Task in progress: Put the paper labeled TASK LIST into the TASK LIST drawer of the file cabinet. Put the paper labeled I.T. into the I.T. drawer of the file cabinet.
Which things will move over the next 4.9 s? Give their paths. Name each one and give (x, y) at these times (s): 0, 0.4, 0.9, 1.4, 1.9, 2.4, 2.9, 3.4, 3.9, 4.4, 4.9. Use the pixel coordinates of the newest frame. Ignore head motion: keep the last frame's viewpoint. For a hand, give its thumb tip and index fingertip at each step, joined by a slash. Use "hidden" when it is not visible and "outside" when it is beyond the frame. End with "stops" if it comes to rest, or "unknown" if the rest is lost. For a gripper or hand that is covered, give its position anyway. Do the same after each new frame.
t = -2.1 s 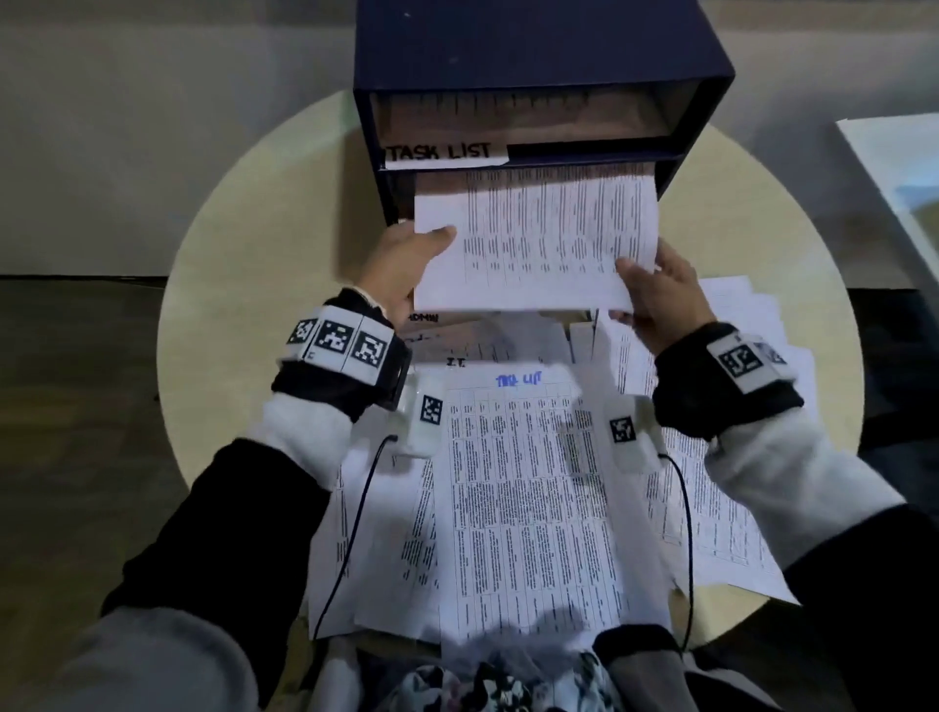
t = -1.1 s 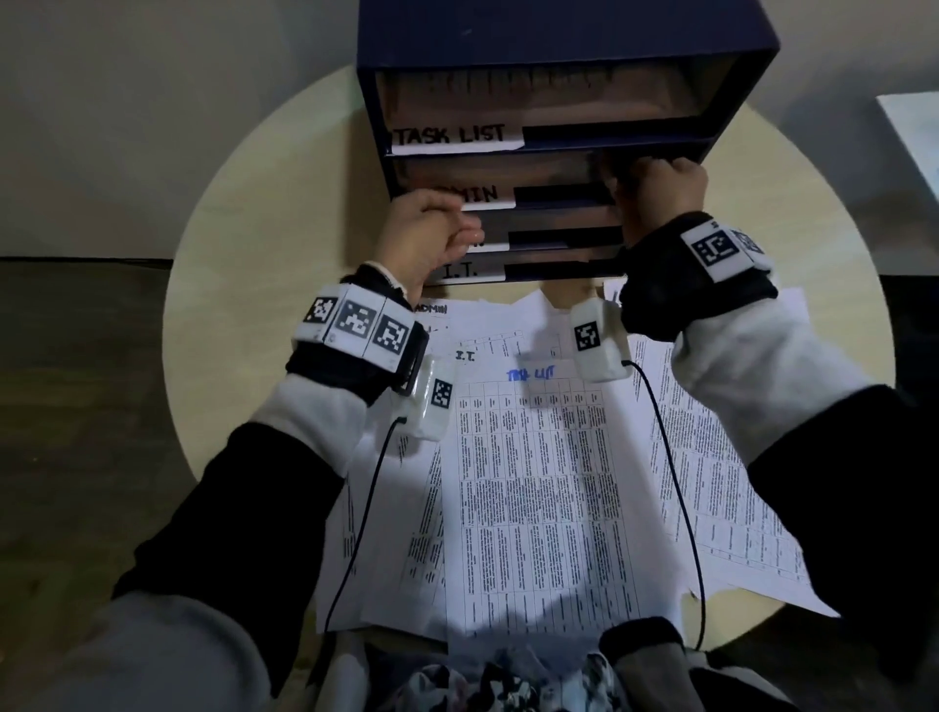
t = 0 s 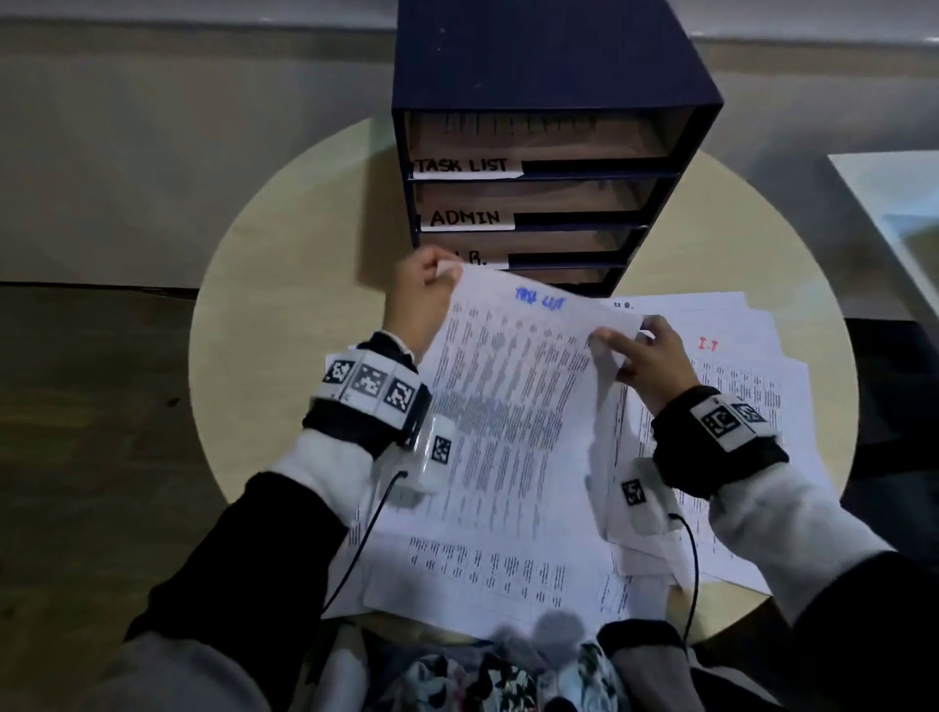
paper labeled TASK LIST in blue: (506, 408) (531, 319) (530, 202) (534, 158) (527, 135) hidden hidden hidden hidden hidden hidden
paper labeled I.T. in black: (491, 580) (491, 580) (491, 580) (491, 580) (491, 580) (491, 580) (494, 481) (506, 427) (500, 389) (502, 367) (497, 371)
paper labeled I.T. in red: (741, 433) (741, 433) (741, 433) (741, 433) (741, 433) (741, 433) (741, 433) (741, 433) (689, 453) (697, 465) (670, 462)
left hand: (458, 271)/(468, 272) (420, 181)/(422, 193) (447, 246)/(456, 236) (429, 192)/(448, 184) (438, 181)/(444, 167) (452, 296)/(466, 294) (476, 386)/(463, 357) (469, 370)/(465, 356) (443, 334)/(437, 329) (441, 318)/(436, 314) (435, 323)/(437, 315)
right hand: (596, 331)/(629, 335) (607, 322)/(600, 334) (633, 174)/(634, 167) (629, 199)/(654, 171) (604, 156)/(605, 152) (582, 268)/(567, 264) (536, 415)/(535, 372) (552, 344)/(565, 348) (631, 365)/(654, 320) (647, 360)/(646, 346) (602, 348)/(601, 349)

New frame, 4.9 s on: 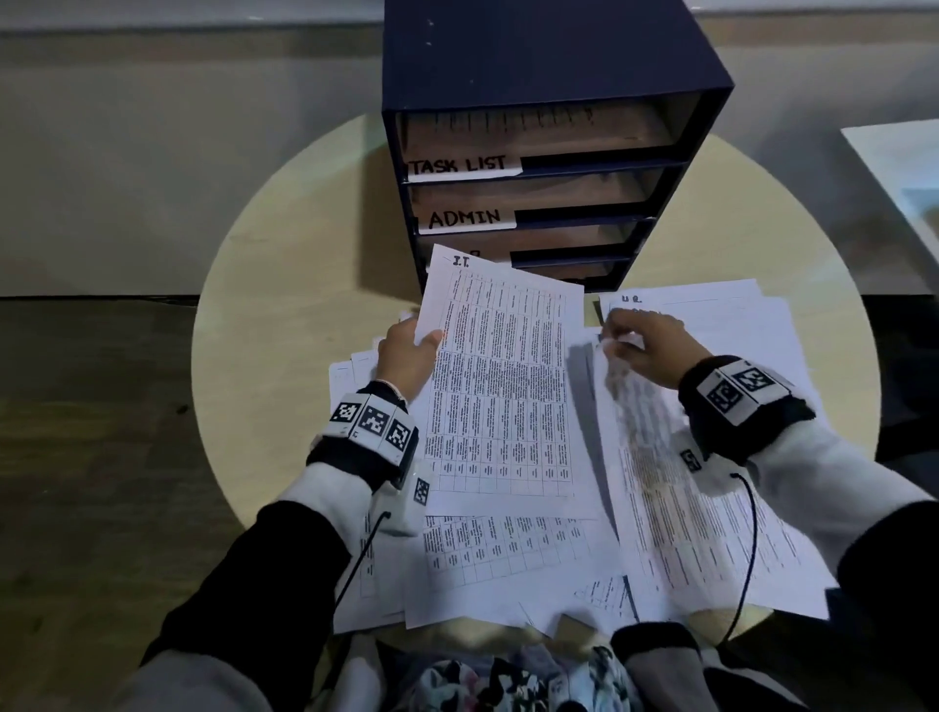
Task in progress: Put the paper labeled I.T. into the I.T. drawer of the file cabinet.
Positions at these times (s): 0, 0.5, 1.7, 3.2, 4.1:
paper labeled I.T. in black: (502, 382) (461, 421) hidden hidden hidden
paper labeled I.T. in red: (690, 477) (551, 450) (517, 284) (508, 280) hidden
left hand: (436, 326)/(438, 317) (473, 336)/(466, 329) (417, 230)/(420, 232) (437, 314)/(450, 306) (443, 320)/(454, 318)
right hand: (610, 345)/(608, 346) (495, 297)/(494, 296) (638, 254)/(651, 237) (591, 291)/(587, 278) (567, 303)/(565, 288)

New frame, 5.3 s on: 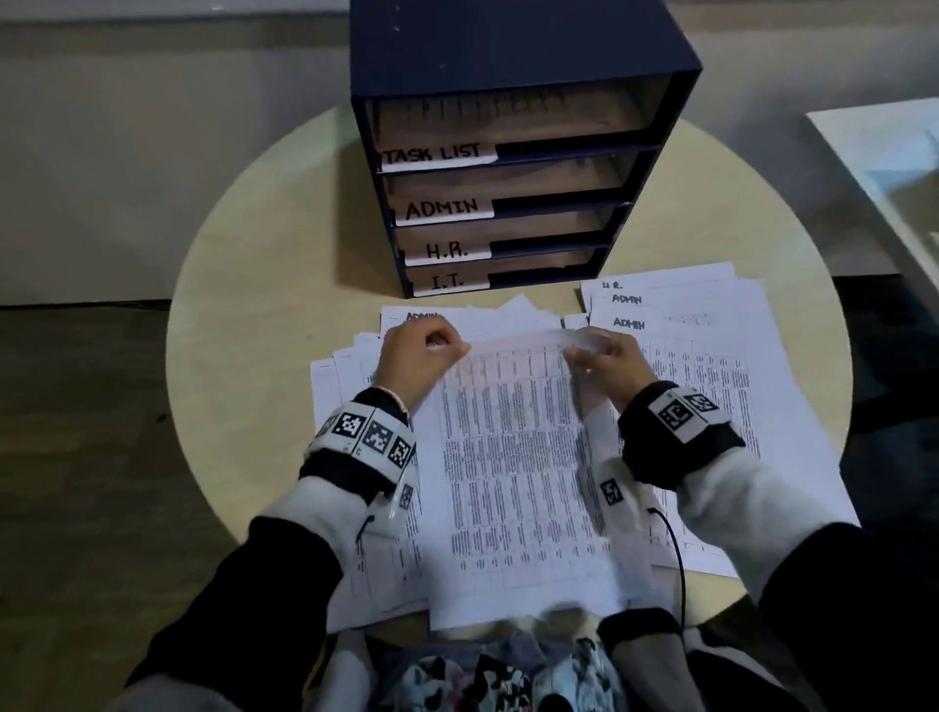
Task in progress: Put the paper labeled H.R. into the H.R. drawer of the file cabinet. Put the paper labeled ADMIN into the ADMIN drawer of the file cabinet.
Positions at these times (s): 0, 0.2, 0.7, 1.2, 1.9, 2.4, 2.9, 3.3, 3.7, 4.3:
paper labeled H.R.: (516, 467) (521, 401) (514, 322) (511, 264) (504, 229) hidden hidden hidden hidden hidden
paper labeled lowercase admin: hidden hidden (463, 454) (463, 454) (463, 454) (490, 487) (525, 500) (525, 498) (517, 478) (479, 430)
paper labeled lowercase admin: hidden hidden hidden hidden hidden (490, 337) (490, 337) (483, 350) (486, 324) (477, 276)
paper labeled ADMIN: (719, 404) (719, 404) (719, 404) (719, 404) (719, 404) (719, 404) (719, 404) (719, 404) (719, 404) (698, 437)
left hand: (466, 343)/(461, 347) (453, 332)/(451, 334) (440, 288)/(438, 287) (433, 260)/(436, 273) (421, 343)/(418, 334) (459, 350)/(461, 355) (429, 341)/(407, 331) (428, 330)/(427, 325) (440, 300)/(432, 297) (421, 332)/(413, 318)
right hand: (553, 349)/(562, 348) (598, 317)/(596, 315) (586, 335)/(589, 337) (596, 306)/(590, 296) (583, 212)/(562, 218) (538, 371)/(538, 365) (578, 406)/(574, 409) (580, 405)/(568, 393) (570, 384)/(568, 380) (624, 338)/(637, 292)

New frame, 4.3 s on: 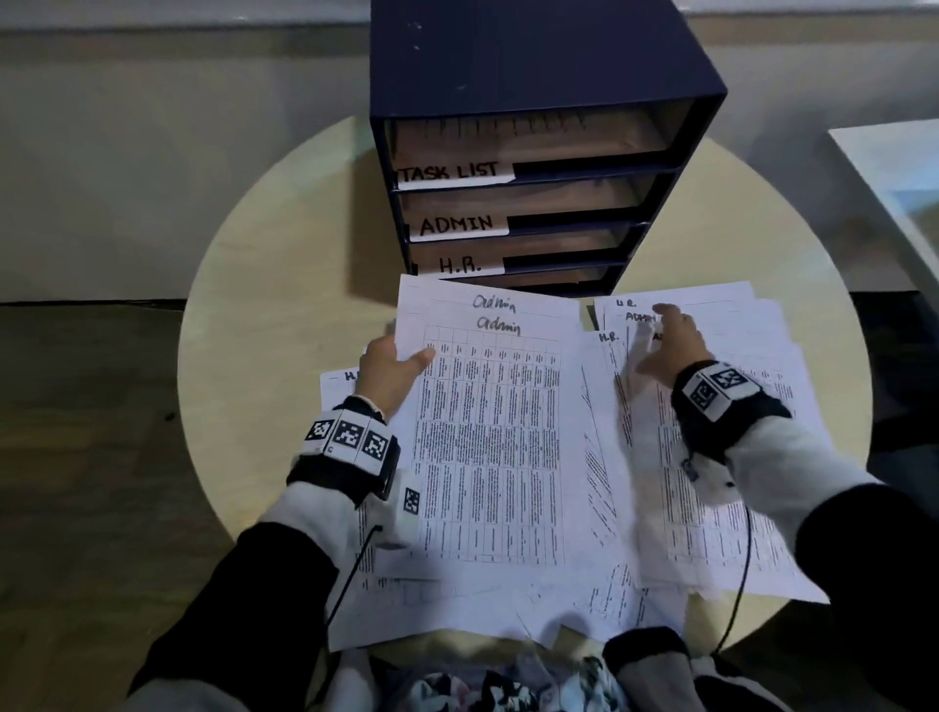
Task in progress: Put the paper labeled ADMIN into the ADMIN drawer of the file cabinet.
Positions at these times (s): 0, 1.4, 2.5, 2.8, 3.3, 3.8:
paper labeled lowercase admin: (487, 448) (452, 440) hidden hidden hidden hidden
paper labeled ADMIN: (712, 462) (560, 485) (532, 398) (527, 326) (532, 370) (538, 361)
left hand: (432, 347)/(424, 333) (445, 333)/(447, 348) (496, 306)/(449, 298) (473, 269)/(458, 242) (471, 314)/(452, 302) (456, 334)/(462, 326)
right hand: (638, 358)/(652, 311) (496, 371)/(501, 357) (566, 286)/(629, 200) (626, 282)/(658, 252) (646, 279)/(689, 274) (623, 308)/(625, 316)

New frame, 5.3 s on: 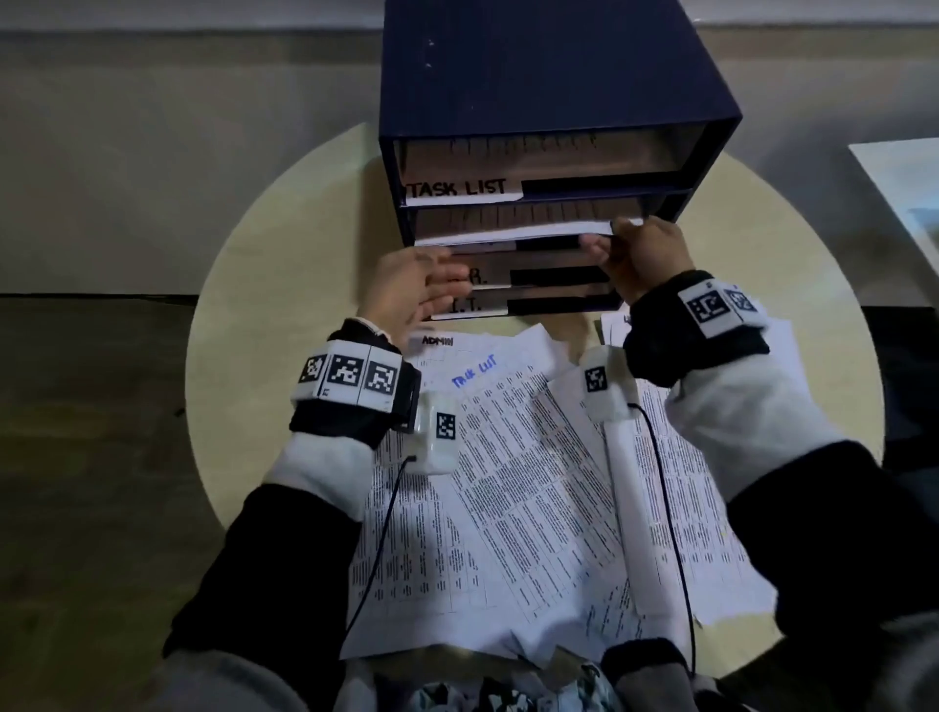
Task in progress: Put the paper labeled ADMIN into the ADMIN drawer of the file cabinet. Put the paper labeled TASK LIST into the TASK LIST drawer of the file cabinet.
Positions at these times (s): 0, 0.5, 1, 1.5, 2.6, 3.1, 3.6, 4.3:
second paper labeled TASK LIST in blue: (531, 482) (531, 482) (531, 482) (524, 492) (520, 410) (534, 287) (544, 190) (540, 158)
left hand: (427, 257)/(449, 254) (448, 242)/(447, 246) (437, 300)/(449, 295) (445, 408)/(443, 379) (457, 367)/(451, 357) (450, 219)/(431, 237) (451, 217)/(459, 217) (436, 183)/(456, 185)
right hand: (617, 223)/(626, 213) (568, 234)/(564, 233) (565, 275)/(570, 252) (524, 440)/(528, 397) (588, 382)/(585, 378) (618, 350)/(608, 346) (648, 218)/(642, 207) (643, 178)/(648, 172)

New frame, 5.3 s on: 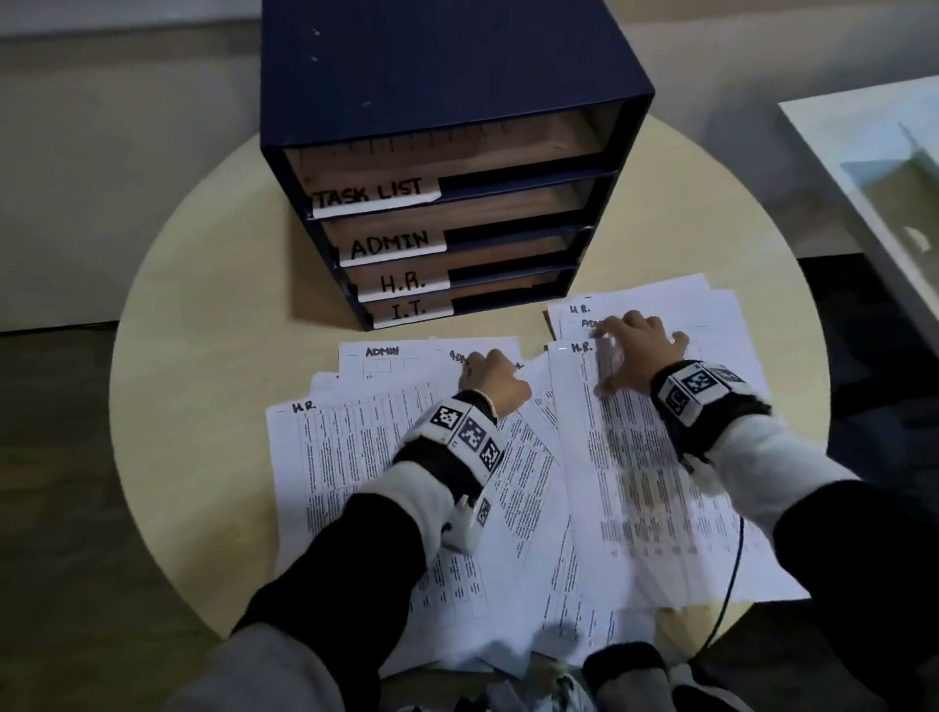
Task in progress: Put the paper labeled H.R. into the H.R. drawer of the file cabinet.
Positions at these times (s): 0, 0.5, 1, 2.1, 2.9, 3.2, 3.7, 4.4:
stapled paper labeled H.R.: (367, 470) (367, 470) (367, 470) (332, 465) hidden hidden hidden hidden
printed paper labeled H.R.: (646, 470) (615, 504) (580, 551) (521, 567) outside hidden (488, 585) (510, 468)
left hand: (519, 393)/(506, 383) (478, 372)/(487, 357) (376, 413)/(319, 358) (238, 338)/(245, 319) (330, 351)/(338, 392) (295, 334)/(306, 299) (406, 369)/(413, 365) (424, 406)/(424, 396)
right hand: (594, 393)/(594, 332) (574, 389)/(577, 355) (512, 435)/(505, 428) (476, 422)/(476, 413) (594, 322)/(755, 223) (691, 289)/(751, 235) (694, 319)/(705, 320) (593, 383)/(590, 365)

